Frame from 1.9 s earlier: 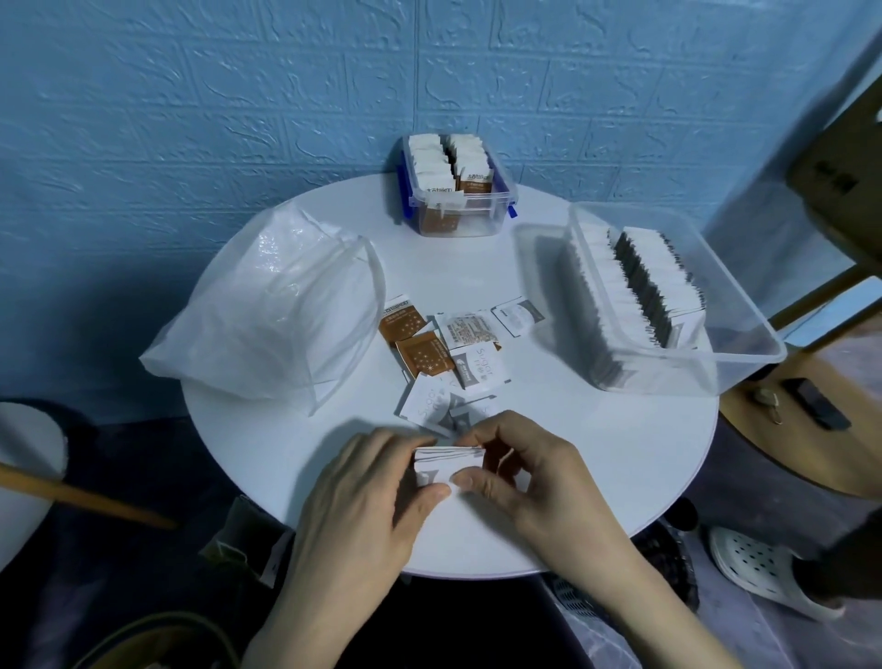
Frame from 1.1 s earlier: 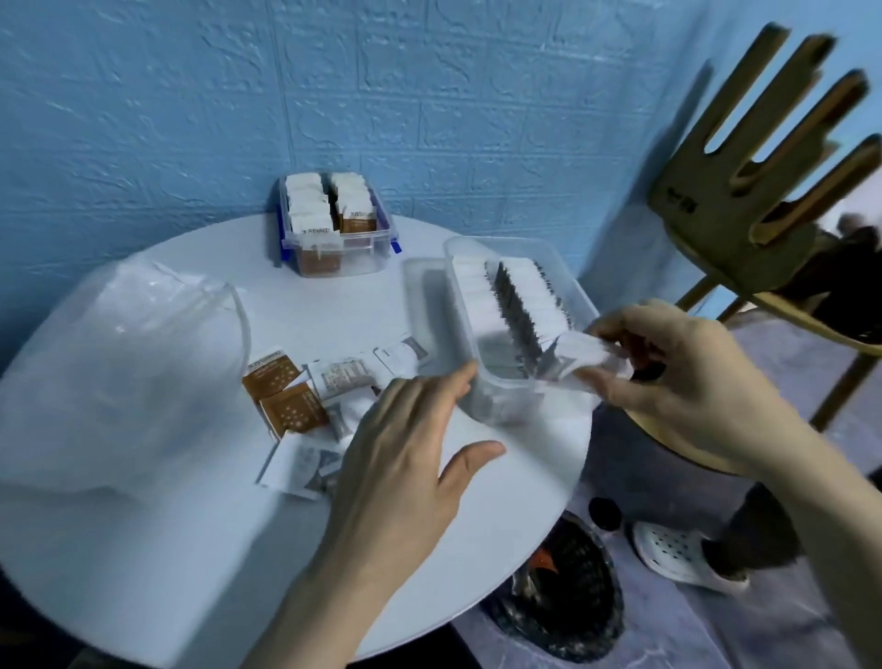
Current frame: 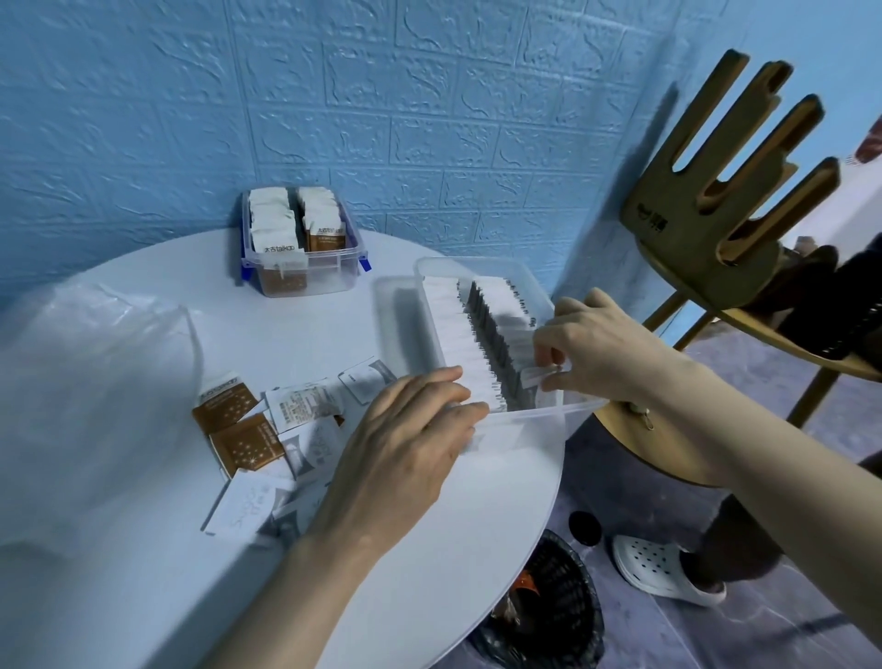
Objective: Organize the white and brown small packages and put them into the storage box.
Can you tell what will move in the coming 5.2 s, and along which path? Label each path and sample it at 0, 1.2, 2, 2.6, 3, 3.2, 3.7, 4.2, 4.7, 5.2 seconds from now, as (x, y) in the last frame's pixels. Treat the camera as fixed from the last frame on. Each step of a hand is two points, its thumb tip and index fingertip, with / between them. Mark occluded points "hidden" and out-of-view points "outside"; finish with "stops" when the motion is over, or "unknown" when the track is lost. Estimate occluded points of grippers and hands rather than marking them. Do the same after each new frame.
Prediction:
white packet: (243, 506) (243, 506) (171, 521) (231, 562) (237, 552) (244, 547) (209, 563) (223, 553) (226, 575) (225, 560)
white packet: (292, 527) (292, 527) (323, 525) (336, 556) (342, 563) (341, 564) (239, 561) hidden hidden hidden
white packet: (316, 446) (316, 446) (316, 446) (316, 446) (316, 446) (316, 446) (316, 446) (320, 529) (324, 490) hidden
left hand: (454, 422)/(472, 407) (204, 513)/(202, 494) (164, 511)/(160, 522) (261, 573)/(207, 537) (243, 560)/(195, 550) (212, 558)/(193, 544) (217, 576)/(211, 551) (215, 552)/(211, 539) (194, 582)/(211, 551) (205, 568)/(212, 540)
right hand: (527, 382)/(531, 353) (373, 484)/(372, 464) (342, 534)/(327, 494) (368, 553)/(340, 552) (323, 597)/(351, 522) (332, 569)/(357, 535) (252, 534)/(269, 527) (299, 604)/(322, 512) (328, 511)/(321, 496) (255, 501)/(238, 491)

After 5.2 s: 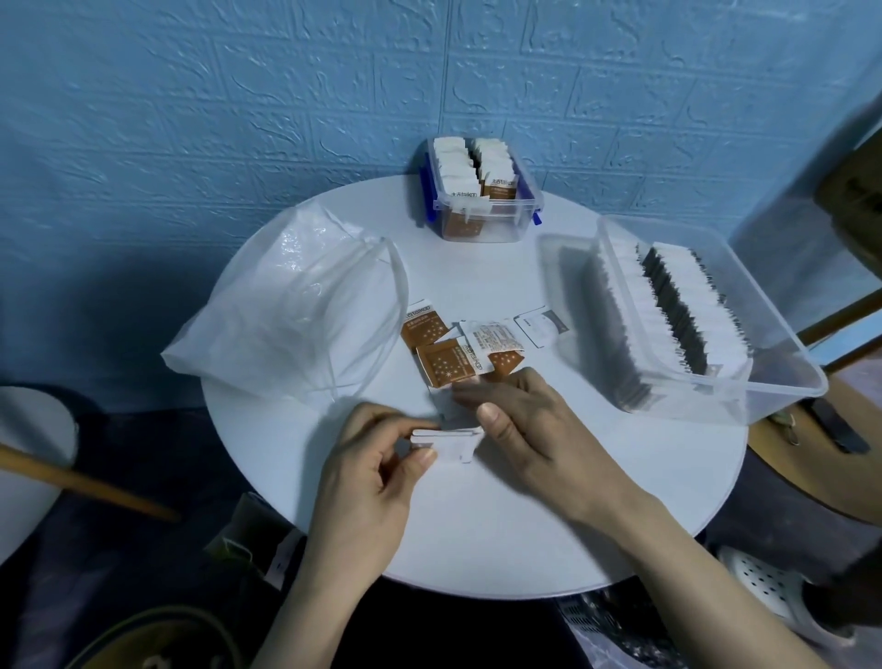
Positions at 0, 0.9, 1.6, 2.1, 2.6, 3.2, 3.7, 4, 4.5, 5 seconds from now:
white packet: (446, 446) (453, 460) (455, 463) (448, 454) (449, 452) (449, 455) (449, 458) (449, 461) (436, 441) (449, 455)
white packet: (458, 407) (528, 428) (467, 439) hidden hidden hidden hidden hidden hidden hidden
white packet: (542, 326) (542, 326) (542, 326) (542, 326) (528, 415) (545, 431) (521, 407) (492, 406) (459, 433) hidden
left hand: (433, 448)/(441, 427) (445, 466)/(452, 438) (448, 472)/(442, 438) (448, 465)/(449, 430) (447, 469)/(447, 428) (446, 465)/(445, 431) (449, 475)/(440, 433) (449, 478)/(444, 440) (433, 456)/(419, 430) (447, 466)/(443, 418)
right hand: (480, 403)/(450, 395) (531, 440)/(524, 435) (485, 411)/(478, 433) (524, 408)/(531, 378) (553, 435)/(532, 406) (519, 442)/(555, 413) (523, 406)/(541, 405) (514, 404)/(527, 423) (501, 391)/(480, 393) (455, 349)/(471, 314)

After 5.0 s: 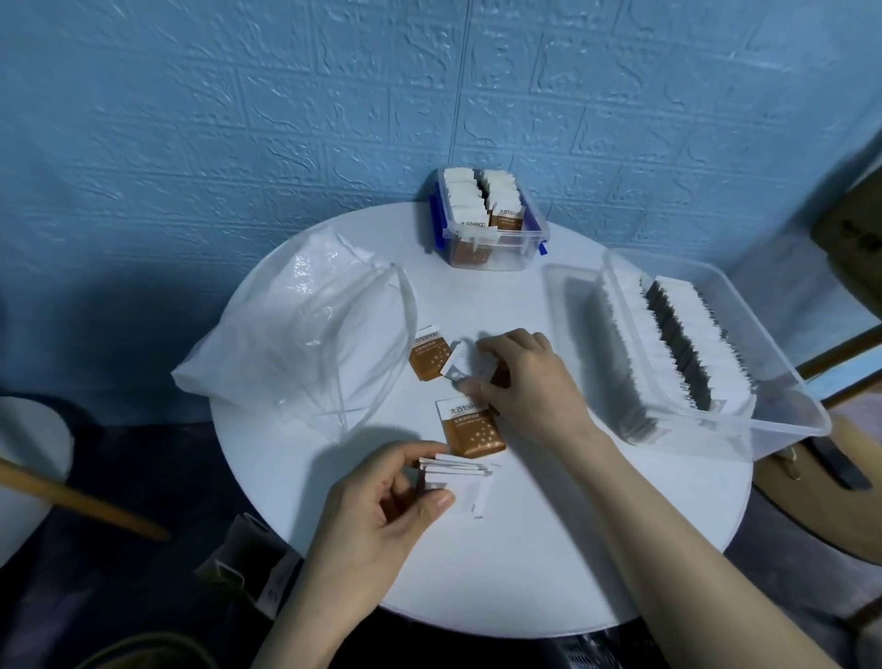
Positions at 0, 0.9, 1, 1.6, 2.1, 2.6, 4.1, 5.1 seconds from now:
white packet: (458, 486) (460, 494) (461, 496) (476, 503) (485, 501) (489, 494) (771, 398) (740, 408)
white packet: (467, 363) (566, 465) (566, 470) (536, 486) (496, 470) hidden hidden hidden
left hand: (454, 497)/(451, 448) (456, 511)/(458, 463) (457, 512)/(458, 464) (476, 519)/(478, 470) (482, 513)/(489, 468) (484, 523)/(491, 478) (763, 427)/(721, 396) (755, 446)/(704, 423)
right hand: (461, 376)/(478, 342) (603, 455)/(556, 445) (603, 452)/(560, 438) (536, 466)/(536, 465) (513, 473)/(502, 461) (491, 510)/(483, 474) (758, 408)/(745, 376) (753, 405)/(742, 394)

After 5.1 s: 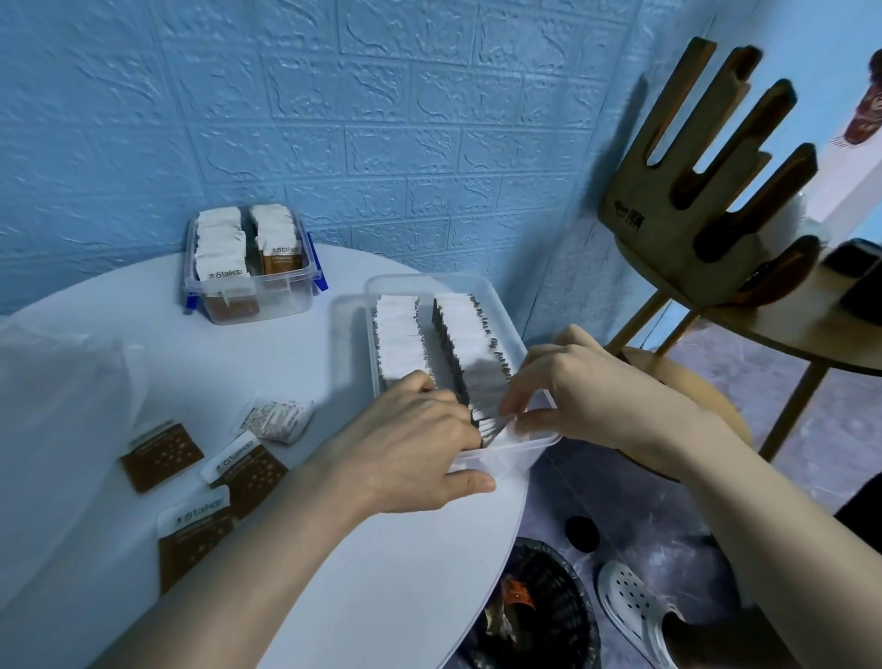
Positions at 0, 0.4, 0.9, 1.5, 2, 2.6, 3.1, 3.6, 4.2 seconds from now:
brown packet: (196, 538) (196, 538) (196, 538) (196, 538) (207, 546) (211, 565) (158, 572) (143, 570) (148, 562)
brown packet: (247, 472) (247, 472) (247, 472) (247, 472) (247, 472) (253, 464) (184, 563) (161, 563) (146, 562)
brown packet: (276, 419) (276, 419) (276, 419) (276, 419) (276, 419) (276, 419) (276, 419) (263, 423) (233, 499)
left hand: (502, 470)/(459, 456) (501, 463)/(471, 451) (490, 459)/(465, 448) (380, 476)/(392, 458) (201, 608)/(191, 578) (212, 557)/(163, 556) (125, 541)/(135, 564) (154, 553)/(140, 522) (137, 558)/(120, 540)
right hand: (504, 422)/(495, 412) (504, 416)/(503, 410) (525, 416)/(515, 366) (440, 492)/(437, 427) (261, 541)/(239, 500) (267, 467)/(273, 490) (200, 554)/(229, 572) (242, 453)/(261, 408) (241, 488)/(231, 480)

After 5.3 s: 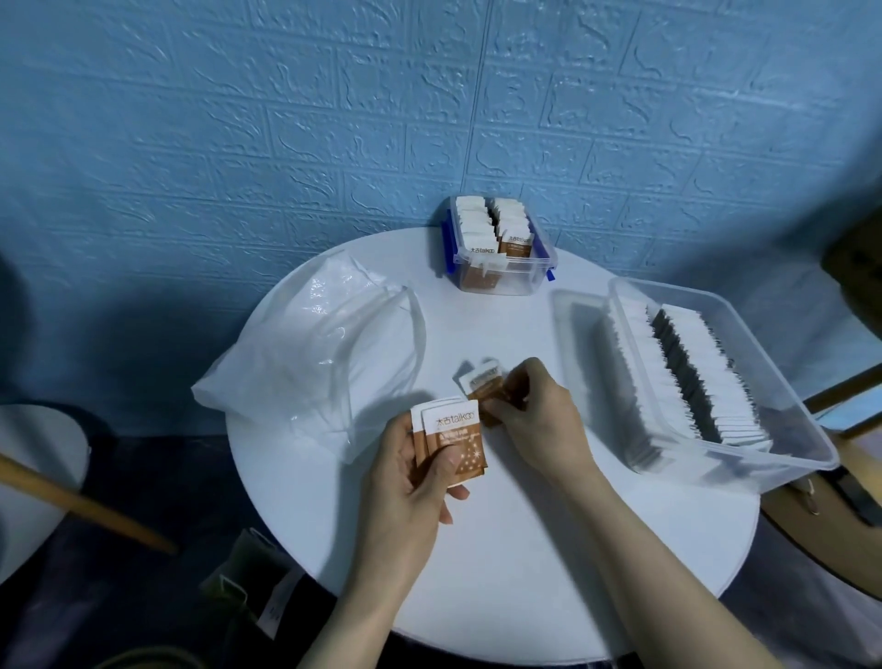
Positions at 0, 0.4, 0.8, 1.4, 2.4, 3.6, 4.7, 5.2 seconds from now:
brown packet: (431, 443) (457, 449) (482, 459) (483, 518) (555, 241) (512, 253) (514, 231) hidden
brown packet: (487, 388) (504, 442) hidden hidden hidden hidden hidden hidden
left hand: (453, 445)/(443, 410) (498, 471)/(476, 424) (477, 467)/(492, 428) (482, 531)/(500, 485) (501, 269)/(498, 222) (481, 282)/(493, 231) (470, 282)/(490, 234) (576, 341)/(592, 290)
right hand: (489, 401)/(510, 394) (515, 440)/(531, 464) (494, 490)/(524, 437) (481, 540)/(491, 507) (566, 255)/(571, 242) (511, 228)/(485, 214) (556, 226)/(553, 206) unknown

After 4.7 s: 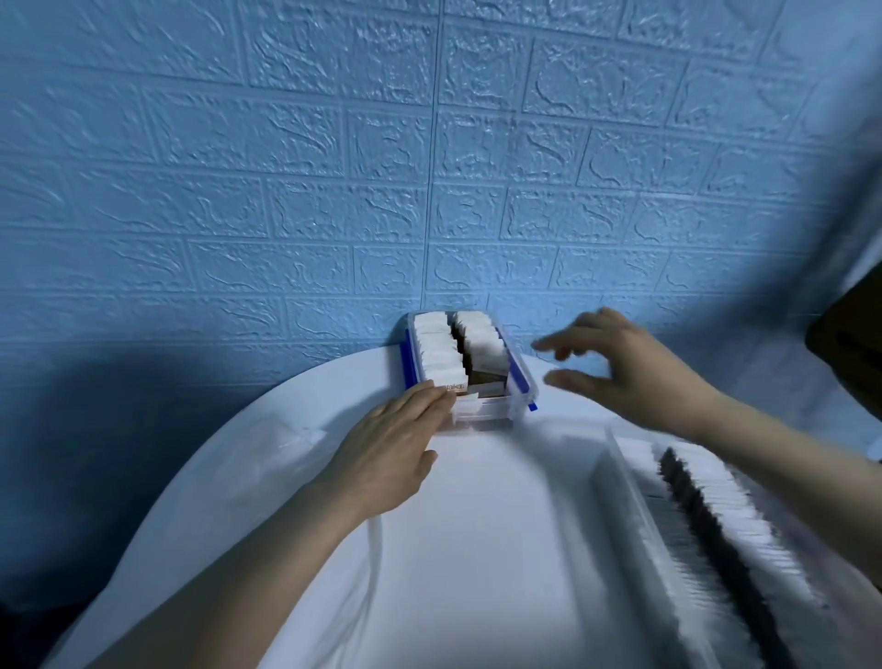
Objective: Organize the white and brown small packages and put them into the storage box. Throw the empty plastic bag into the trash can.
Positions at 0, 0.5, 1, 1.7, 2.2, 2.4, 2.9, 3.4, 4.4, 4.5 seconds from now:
white packet: hidden hidden hidden hidden hidden (327, 540) (327, 540) (327, 540) (475, 477) (567, 447)
large clear storage box: (724, 559) (724, 559) (702, 508) (631, 445) (639, 454) stops
translucent plastic bag: (220, 510) (220, 510) (220, 510) (220, 510) (287, 570) outside outside outside outside outside
left hand: (438, 438)/(458, 376) (589, 561)/(598, 475) (742, 632)/(689, 524) (538, 506)/(515, 430) outside/(273, 602) outside outside outside (471, 482)/(445, 488) (540, 503)/(516, 462)

